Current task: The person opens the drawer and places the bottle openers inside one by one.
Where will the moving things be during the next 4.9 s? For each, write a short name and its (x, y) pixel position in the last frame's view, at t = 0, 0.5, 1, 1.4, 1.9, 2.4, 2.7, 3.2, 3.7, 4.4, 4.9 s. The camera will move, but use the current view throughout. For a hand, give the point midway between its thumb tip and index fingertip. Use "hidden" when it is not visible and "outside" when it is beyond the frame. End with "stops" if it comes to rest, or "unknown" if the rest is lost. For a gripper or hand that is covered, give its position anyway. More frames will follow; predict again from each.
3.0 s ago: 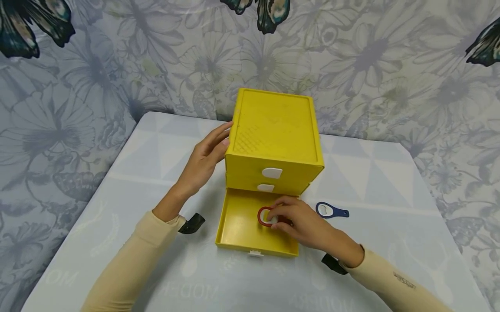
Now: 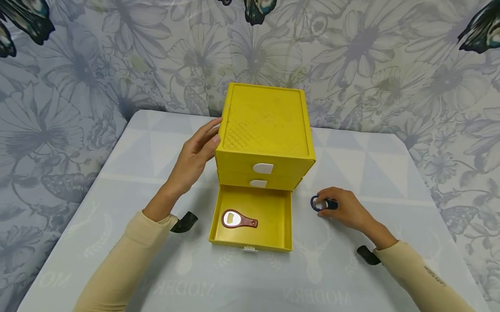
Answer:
blue bottle opener: (325, 204) (324, 204) (324, 202) (317, 204) (305, 206) (287, 213) (272, 216) (265, 216) (264, 210) stops
right hand: (319, 211) (316, 207) (314, 205) (307, 206) (295, 210) (275, 217) (259, 221) (253, 220) (255, 212) (265, 246) (259, 264)

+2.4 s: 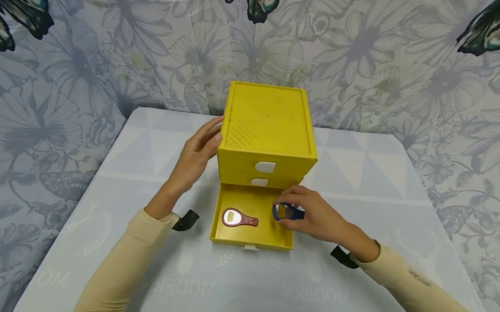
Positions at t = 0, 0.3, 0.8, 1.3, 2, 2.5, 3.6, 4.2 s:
blue bottle opener: (288, 212) (273, 215) (267, 214) (265, 208) (266, 209) (266, 209) (266, 209) hidden
yellow drawer with white handle: (253, 218) (253, 218) (253, 218) (253, 218) (253, 218) (253, 218) (256, 202) (256, 192)
right hand: (277, 216) (260, 220) (255, 219) (256, 211) (267, 245) (260, 262) (262, 227) (261, 207)

